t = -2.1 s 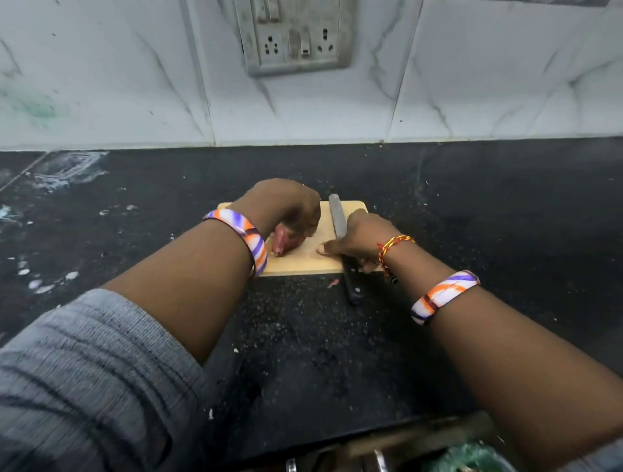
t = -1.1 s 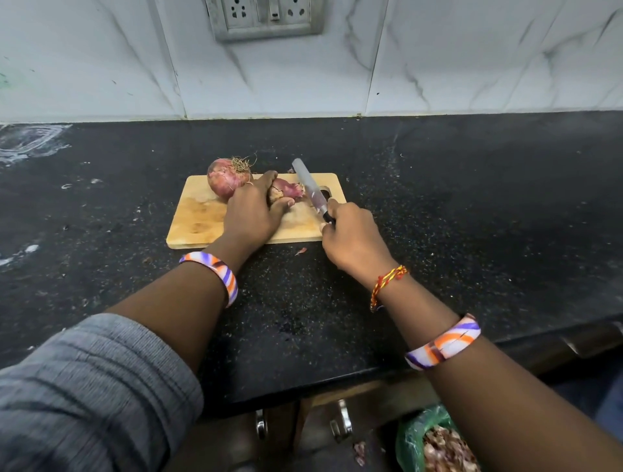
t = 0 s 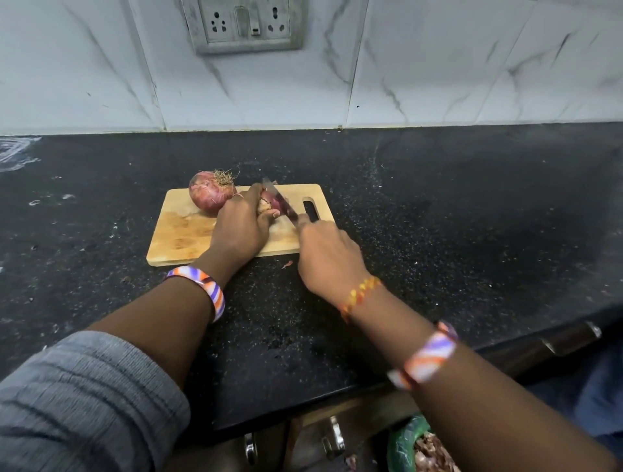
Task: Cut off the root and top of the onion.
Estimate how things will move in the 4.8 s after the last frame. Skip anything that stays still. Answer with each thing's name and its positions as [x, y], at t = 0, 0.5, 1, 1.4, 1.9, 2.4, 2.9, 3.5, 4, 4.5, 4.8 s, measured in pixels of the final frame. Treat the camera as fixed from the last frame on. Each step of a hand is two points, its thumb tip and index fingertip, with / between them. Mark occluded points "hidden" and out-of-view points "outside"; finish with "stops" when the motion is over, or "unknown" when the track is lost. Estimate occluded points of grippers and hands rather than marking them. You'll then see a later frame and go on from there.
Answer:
small red onion: [271, 202] [264, 200] [257, 200] [257, 204] [255, 205] [253, 206] [256, 204] [259, 201] [256, 197] stops
black-handled kitchen knife: [292, 215] [288, 222] [296, 237] [294, 224] [290, 236] [279, 231] [296, 228] [327, 185] [315, 186] [300, 205] [294, 212]
left hand: [270, 206]/[258, 177] [270, 202]/[253, 179] [269, 198]/[242, 186] [276, 197]/[243, 190] [270, 199]/[260, 191] [263, 200]/[254, 191] [245, 188]/[238, 218] [260, 208]/[258, 201] [264, 202]/[249, 181] stops
right hand: [307, 248]/[302, 211] [300, 254]/[293, 215] [315, 276]/[304, 223] [314, 247]/[302, 205] [304, 250]/[290, 219] [295, 256]/[284, 222] [316, 255]/[304, 211] [332, 200]/[333, 164] [322, 202]/[318, 189] [304, 220]/[296, 184] [299, 230]/[293, 190]

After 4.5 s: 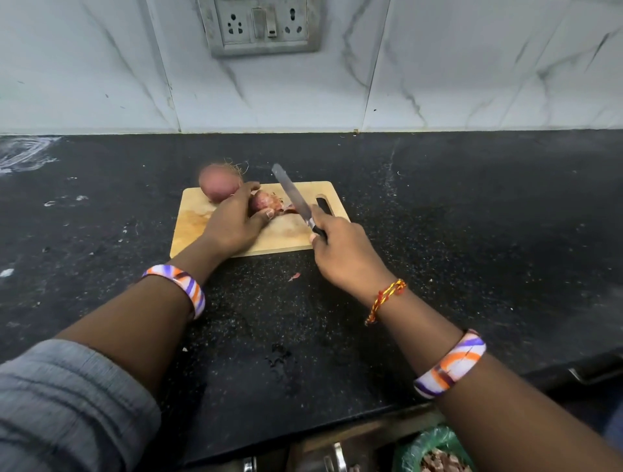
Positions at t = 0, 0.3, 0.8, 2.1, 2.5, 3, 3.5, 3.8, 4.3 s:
black-handled kitchen knife: [309, 218] [302, 225] [298, 225] [287, 207] [289, 209] [293, 209] [285, 200] [279, 194] [291, 227]
left hand: [269, 211]/[258, 184] [269, 210]/[257, 184] [268, 210]/[257, 186] [268, 204]/[263, 192] [268, 204]/[263, 189] [267, 195]/[264, 193] stops
right hand: [312, 233]/[306, 194] [307, 243]/[303, 200] [305, 248]/[297, 204] [301, 249]/[294, 196] [302, 253]/[295, 199] [307, 241]/[305, 190] [301, 221]/[301, 198] [294, 220]/[294, 207] [305, 268]/[301, 219]

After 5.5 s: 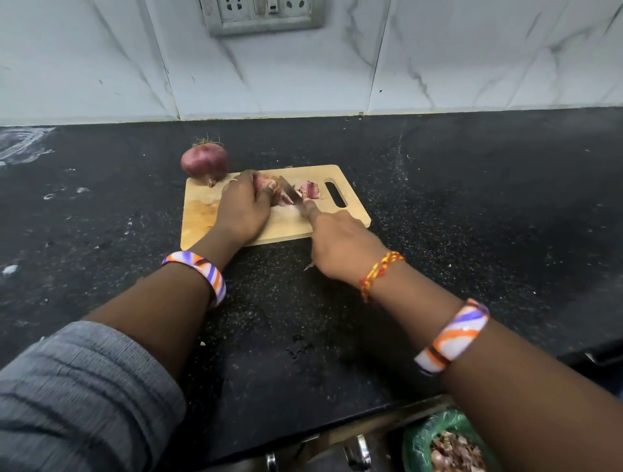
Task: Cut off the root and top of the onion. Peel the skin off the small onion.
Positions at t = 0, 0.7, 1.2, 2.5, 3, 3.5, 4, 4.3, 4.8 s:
small red onion: [267, 188] [261, 192] [256, 193] [277, 173] [300, 157] [292, 160] [285, 161] stops
black-handled kitchen knife: [297, 200] [343, 171] [272, 163] [300, 152] [321, 153] [311, 153] stops
left hand: [267, 182]/[259, 179] [277, 194]/[258, 178] [272, 200]/[260, 170] [260, 160]/[265, 164] [256, 165]/[266, 165] [293, 161]/[294, 150] [272, 151]/[287, 171] [274, 162]/[276, 141] [274, 163]/[274, 158]
right hand: [317, 243]/[303, 192] [324, 196]/[333, 190] [276, 190]/[273, 178] [272, 181]/[281, 157] [302, 156]/[302, 156] [305, 148]/[295, 168] [287, 169]/[290, 158] [287, 171]/[291, 157] [286, 172]/[295, 159]

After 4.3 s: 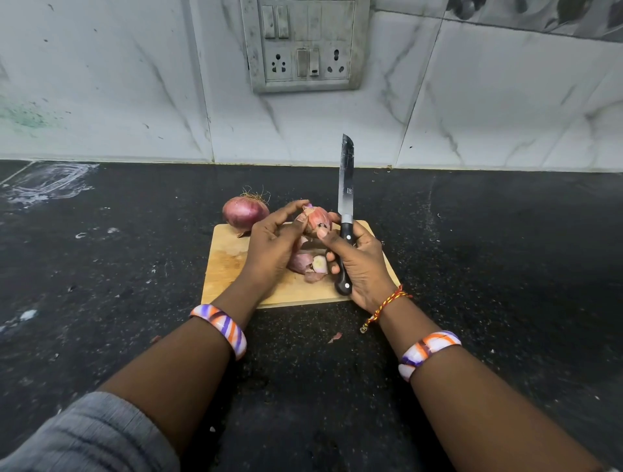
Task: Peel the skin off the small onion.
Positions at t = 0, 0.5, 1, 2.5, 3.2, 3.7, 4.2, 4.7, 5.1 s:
small red onion: [315, 221] [319, 224] [326, 230] [330, 229] [329, 226] [329, 227] [328, 227] [333, 225] [335, 226]
left hand: [305, 220]/[309, 199] [305, 221]/[307, 218] [313, 225]/[314, 216] [309, 230]/[317, 222] [294, 223]/[301, 241] [313, 233]/[316, 217] [316, 236]/[319, 223] [317, 234]/[318, 230] [305, 235]/[313, 227]
right hand: [318, 231]/[324, 217] [317, 232]/[327, 219] [312, 241]/[331, 223] [335, 217]/[334, 230] [335, 219]/[335, 231] [338, 215]/[331, 234] [337, 213]/[333, 236] [337, 211]/[332, 230] [349, 209]/[328, 239]

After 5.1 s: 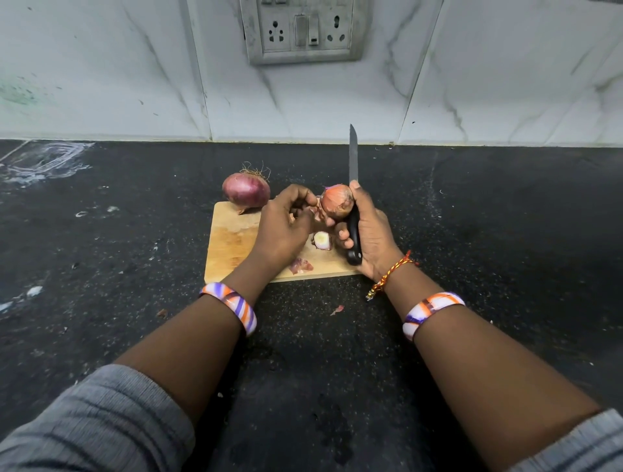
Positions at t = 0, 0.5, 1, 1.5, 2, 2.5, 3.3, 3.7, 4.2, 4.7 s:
small red onion: [337, 201] [348, 200] [325, 197] [322, 201] [321, 204] [325, 205] [338, 202] [333, 202] [334, 202] [323, 195]
left hand: [306, 211]/[314, 202] [294, 212]/[306, 206] [314, 201]/[319, 191] [306, 208]/[315, 209] [304, 209]/[304, 220] [305, 209]/[304, 222] [297, 199]/[303, 211] [312, 203]/[315, 200] [294, 211]/[298, 182] [324, 204]/[314, 183]
right hand: [351, 184]/[329, 214] [359, 180]/[334, 211] [325, 209]/[334, 197] [320, 215]/[332, 197] [318, 221]/[333, 199] [321, 220]/[332, 201] [349, 187]/[331, 197] [339, 188]/[323, 202] [346, 187]/[324, 194] [328, 205]/[319, 191]

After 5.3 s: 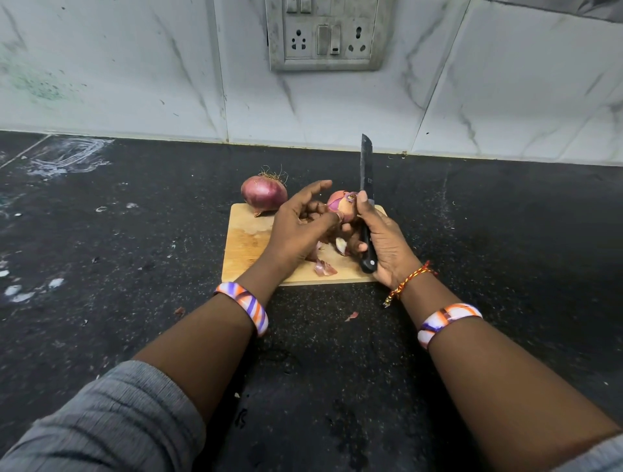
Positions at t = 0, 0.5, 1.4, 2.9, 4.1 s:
left hand: [342, 214]/[335, 183] [327, 205]/[334, 202] [329, 208]/[336, 205] [326, 206]/[333, 196] [330, 211]/[332, 199]
right hand: [354, 196]/[344, 206] [341, 208]/[345, 208] stops

